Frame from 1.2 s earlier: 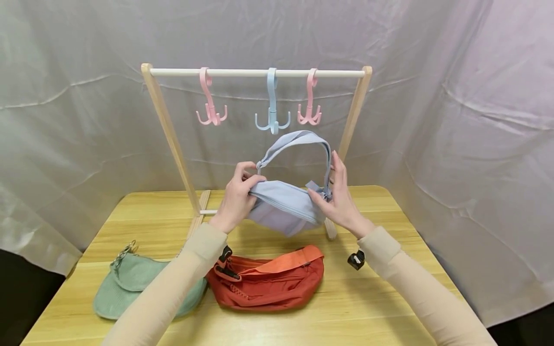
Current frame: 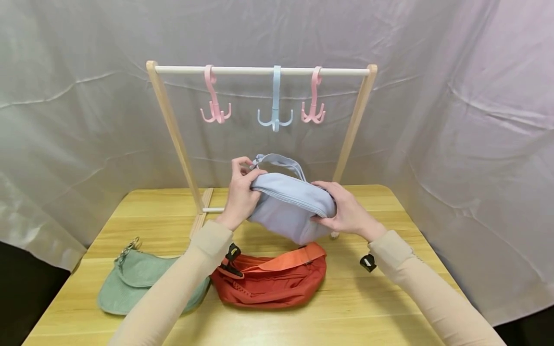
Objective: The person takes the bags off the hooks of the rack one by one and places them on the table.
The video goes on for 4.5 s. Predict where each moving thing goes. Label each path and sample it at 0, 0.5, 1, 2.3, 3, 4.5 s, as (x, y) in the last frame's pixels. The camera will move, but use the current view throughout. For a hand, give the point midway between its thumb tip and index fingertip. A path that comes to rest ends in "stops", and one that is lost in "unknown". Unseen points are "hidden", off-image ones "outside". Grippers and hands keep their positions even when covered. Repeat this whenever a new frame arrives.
light blue fabric bag: (292, 206) (290, 206) (297, 210) (312, 214) (330, 213) (377, 264)
left hand: (264, 179) (262, 178) (268, 182) (273, 188) (291, 192) (340, 248)
right hand: (314, 202) (321, 193) (329, 182) (352, 193) (361, 197) (402, 240)

